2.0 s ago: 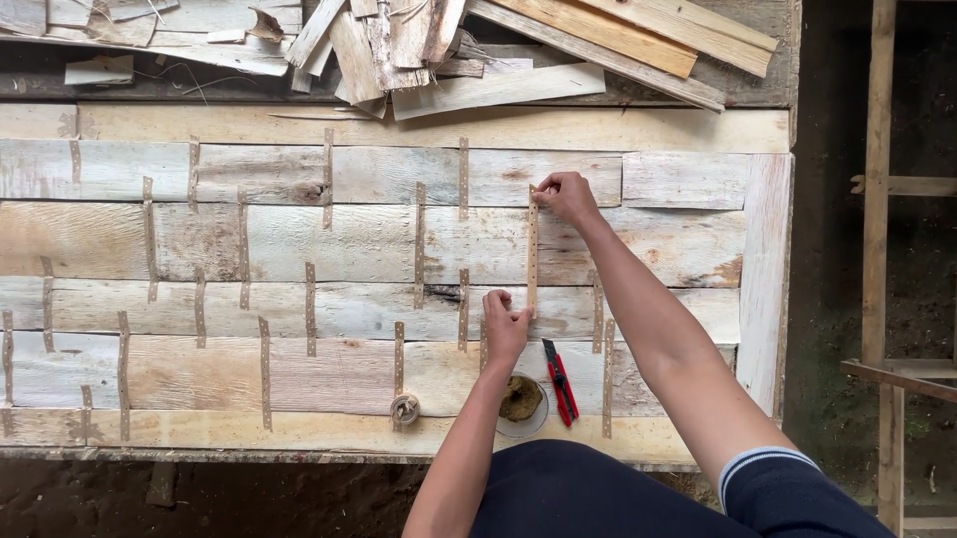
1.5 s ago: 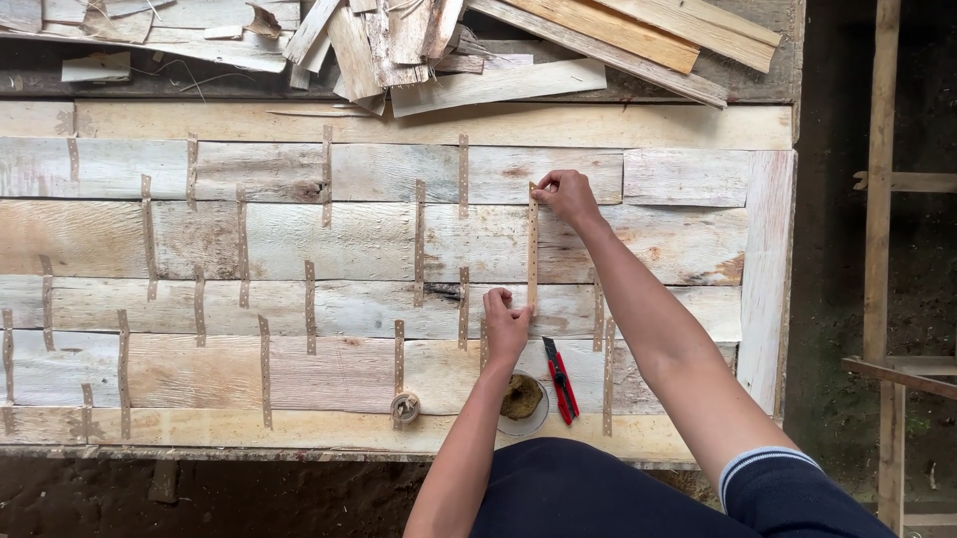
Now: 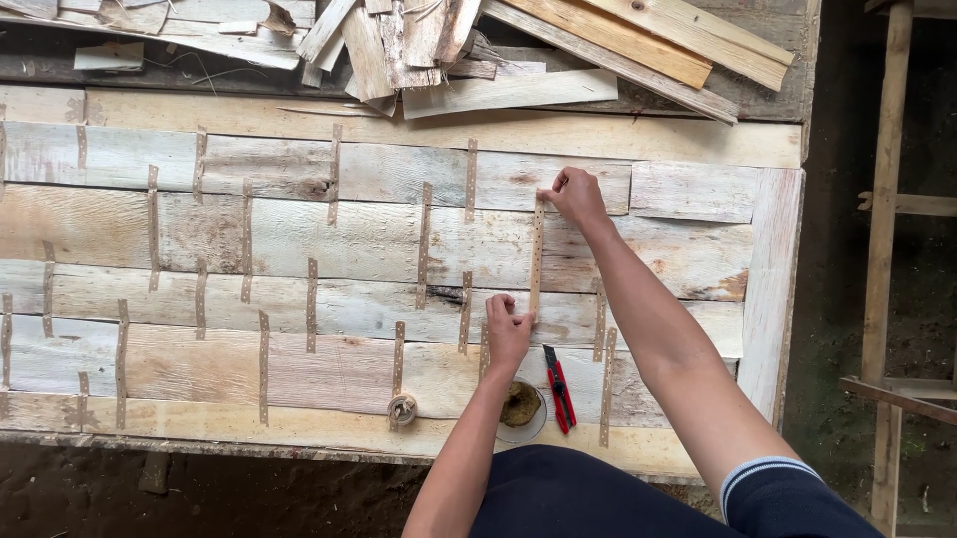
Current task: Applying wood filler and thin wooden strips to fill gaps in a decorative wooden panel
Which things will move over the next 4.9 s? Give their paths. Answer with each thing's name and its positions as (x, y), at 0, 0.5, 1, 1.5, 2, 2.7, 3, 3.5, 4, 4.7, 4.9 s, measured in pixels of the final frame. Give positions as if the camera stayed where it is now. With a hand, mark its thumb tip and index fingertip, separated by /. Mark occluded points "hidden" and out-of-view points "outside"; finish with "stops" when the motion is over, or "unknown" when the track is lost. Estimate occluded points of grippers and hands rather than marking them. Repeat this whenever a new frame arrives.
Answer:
right hand: (539, 199)/(554, 195) (537, 210)/(554, 196) (535, 219)/(554, 197) (535, 224)/(557, 213) (534, 235)/(557, 220) (536, 228)/(554, 218) (535, 251)/(554, 219) (534, 250)/(563, 228) (537, 272)/(569, 247) (534, 305)/(568, 279) (537, 319)/(566, 293)

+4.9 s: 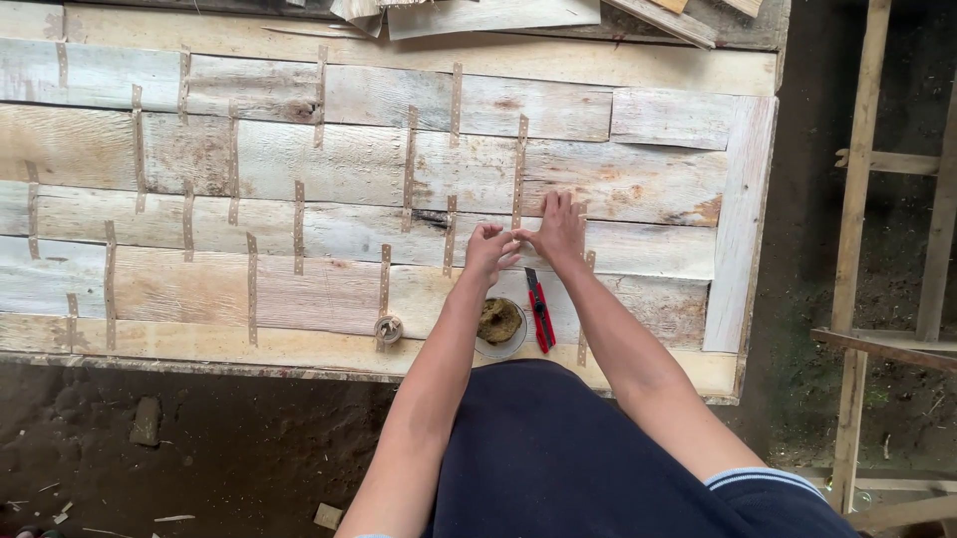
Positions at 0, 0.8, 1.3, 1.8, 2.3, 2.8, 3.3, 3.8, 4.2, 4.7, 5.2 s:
red utility knife: (540, 311) (540, 311) (540, 311) (540, 311) (540, 311) (540, 311) (540, 311) (545, 317) (552, 327) (535, 332) (552, 343)
small roll of brown tape: (389, 329) (389, 329) (389, 329) (389, 329) (389, 329) (389, 329) (389, 329) (389, 329) (389, 335) (391, 331) (422, 337)
clear plastic cup with brown sponge: (499, 326) (499, 326) (499, 326) (499, 326) (499, 326) (499, 326) (499, 326) (499, 326) (499, 326) (499, 326) (516, 350)
left hand: (515, 234)/(501, 227) (503, 262)/(512, 237) (505, 263)/(517, 236) (506, 259)/(516, 237) (504, 258)/(518, 238) (501, 264)/(514, 246) (472, 272)/(489, 266) (408, 326)/(400, 314) (379, 320)/(383, 333) (396, 354)/(385, 318) (432, 356)/(415, 333)
right hand: (515, 236)/(544, 210) (518, 246)/(533, 226) (509, 219)/(507, 192) (508, 171)/(512, 145) (513, 163)/(515, 141) (521, 217)/(527, 219) (563, 298)/(566, 297) (530, 322)/(545, 317) (527, 330)/(535, 333) (517, 347)/(525, 350) (536, 355)/(541, 360)

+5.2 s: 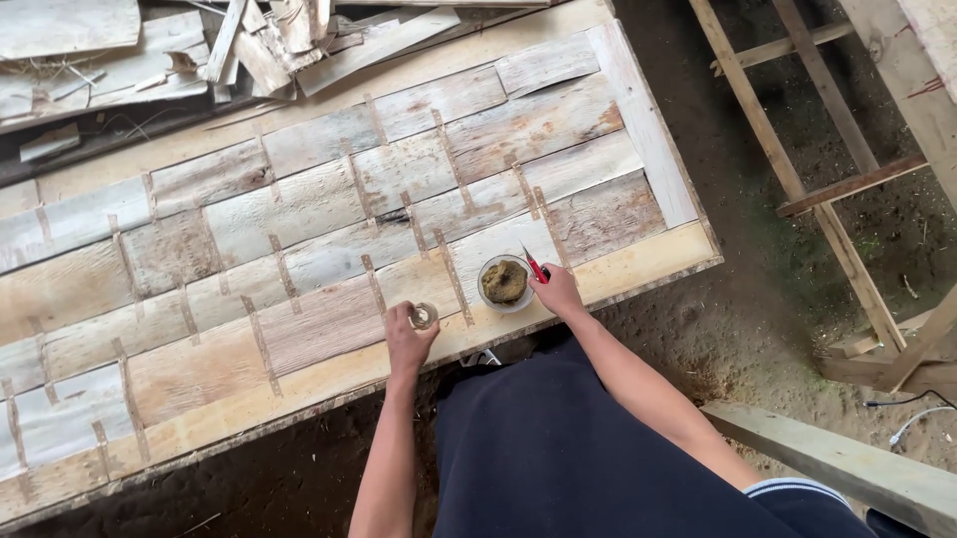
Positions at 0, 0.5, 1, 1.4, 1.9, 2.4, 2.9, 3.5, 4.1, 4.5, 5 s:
red utility knife: (535, 267) (557, 231) (574, 199) (576, 200) (592, 214) stops
small roll of brown tape: (423, 315) (505, 270) (512, 243) (521, 230) (507, 240) (489, 251) (475, 263) stops
clear plastic cup with brown sponge: (505, 282) (539, 253) (557, 223) (578, 202) (563, 195) stops
left hand: (438, 325)/(415, 310) (523, 278)/(499, 264) (532, 247)/(502, 235) (539, 243)/(513, 212) (525, 256)/(498, 224) (508, 268)/(484, 238) (484, 255)/(484, 250) (490, 250)/(496, 255) stops
right hand: (526, 281)/(533, 285) (550, 245)/(553, 244) (575, 218)/(576, 203) (575, 209)/(577, 193) (521, 246)/(509, 224) (503, 247)/(500, 239) (487, 243)/(489, 238) (493, 246)/(488, 226) (498, 228)/(498, 211) (507, 213)/(510, 197) (515, 200)/(516, 189)

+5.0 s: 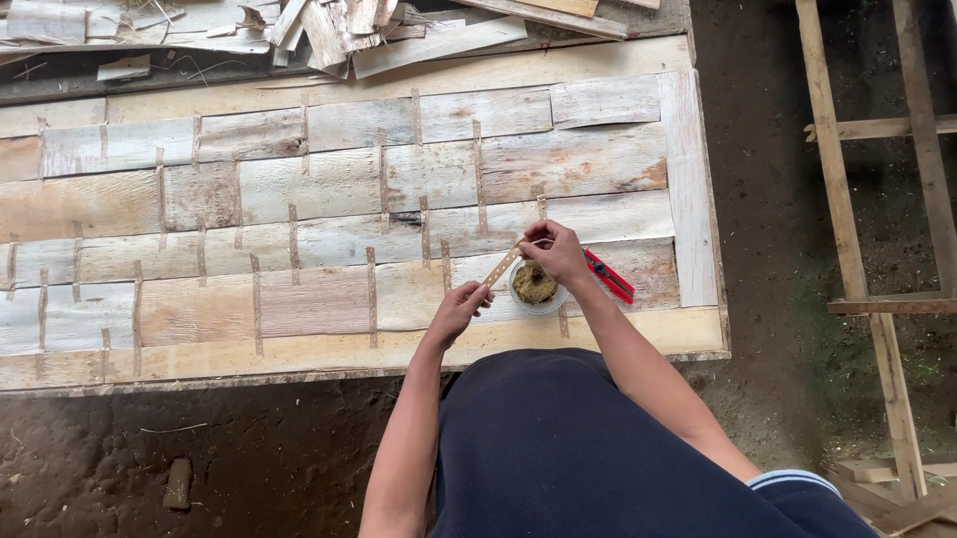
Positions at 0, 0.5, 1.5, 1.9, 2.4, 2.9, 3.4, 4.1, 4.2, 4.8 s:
small roll of brown tape: (471, 297) (473, 295) (475, 287) (470, 286) (470, 287) (463, 287) (441, 299) (428, 306) stops
short perforated brown tape strip: (504, 265) (509, 265) (492, 287) (503, 279) (500, 282) (499, 279) (522, 279) (500, 285) (501, 286) (525, 285)
left hand: (487, 286)/(491, 298) (490, 283)/(491, 303) (485, 299)/(486, 277) (491, 289)/(477, 273) (480, 286)/(476, 275) (457, 278)/(459, 272) (453, 310)/(443, 288) (480, 297)/(480, 288) (471, 294)/(477, 283) (489, 270)/(493, 261)
right hand: (520, 245)/(526, 234) (533, 237)/(541, 226) (489, 295)/(487, 293) (492, 288)/(492, 283) (486, 291)/(486, 287) (481, 283)/(479, 281) (525, 262)/(531, 254) (525, 276)/(528, 270) (533, 279)/(533, 275) (546, 286)/(542, 290)

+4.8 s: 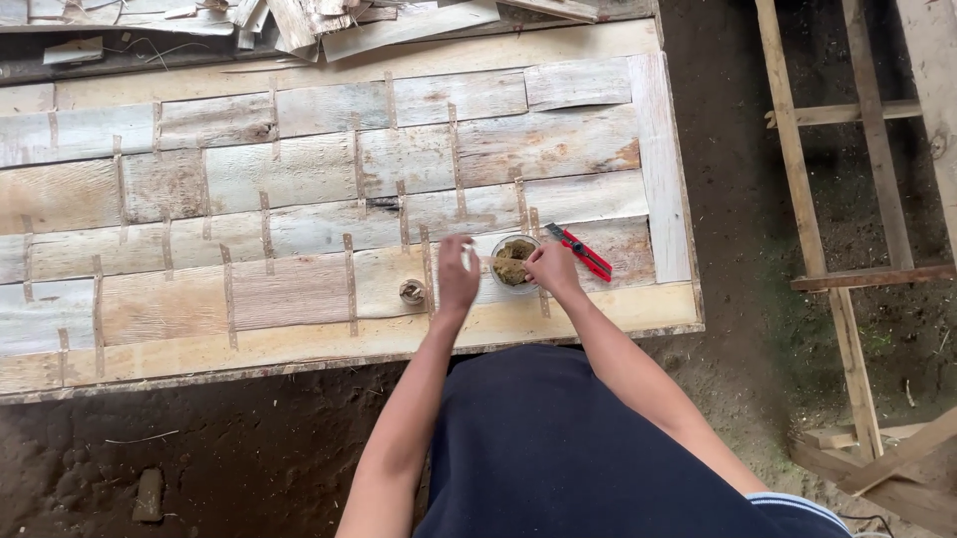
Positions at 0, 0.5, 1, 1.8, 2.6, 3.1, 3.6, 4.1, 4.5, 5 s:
short perforated brown tape strip: (507, 266) (504, 259) (503, 257) (499, 252) (502, 255) (501, 253) (522, 266) (547, 249) (558, 205) (549, 192)
left hand: (471, 251)/(475, 241) (521, 299)/(518, 260) (526, 300)/(524, 258) (531, 301)/(519, 252) (532, 302)/(523, 259) (529, 304)/(523, 261) (519, 299)/(522, 260) (524, 298)/(520, 253) (521, 222)/(525, 203) (547, 201)/(551, 187)
right hand: (528, 266)/(524, 270) (530, 266)/(526, 273) (524, 266)/(523, 279) (528, 266)/(526, 280) (530, 268)/(527, 272) (530, 268)/(529, 278) (541, 272)/(539, 277) (565, 245)/(570, 249) (571, 196)/(570, 212) (554, 186)/(565, 201)

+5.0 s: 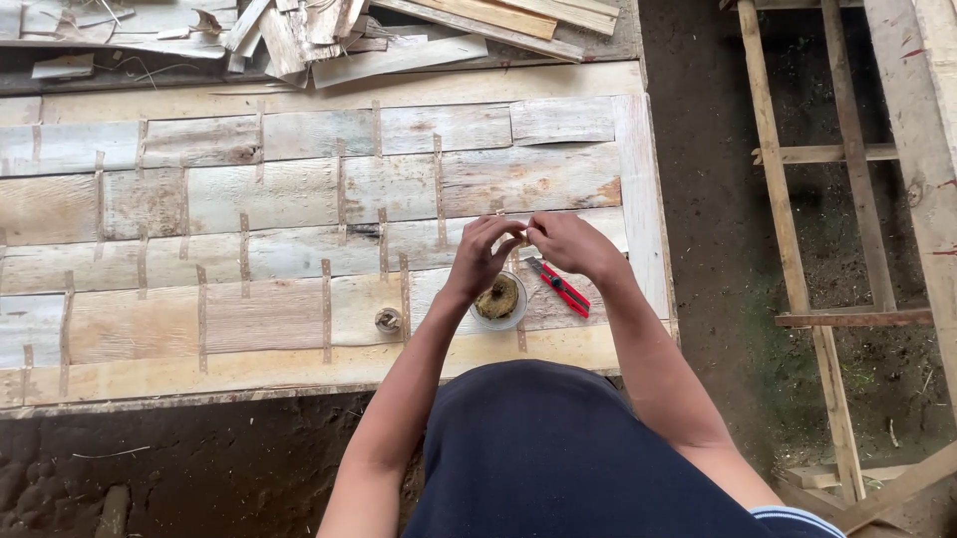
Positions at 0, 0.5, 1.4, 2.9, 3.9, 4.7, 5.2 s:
short perforated brown tape strip: (525, 233) (525, 203) (511, 196) (514, 130) (512, 121) stops
left hand: (523, 242)/(527, 228) (515, 218)/(507, 188) (510, 216)/(502, 175) (517, 166)/(507, 163) (516, 141)/(501, 142) stops
right hand: (528, 229)/(540, 244) (539, 197)/(537, 197) (526, 190)/(519, 187) (514, 97)/(514, 96) (510, 95)/(512, 90) (510, 97)/(517, 79) (506, 95)/(519, 82)

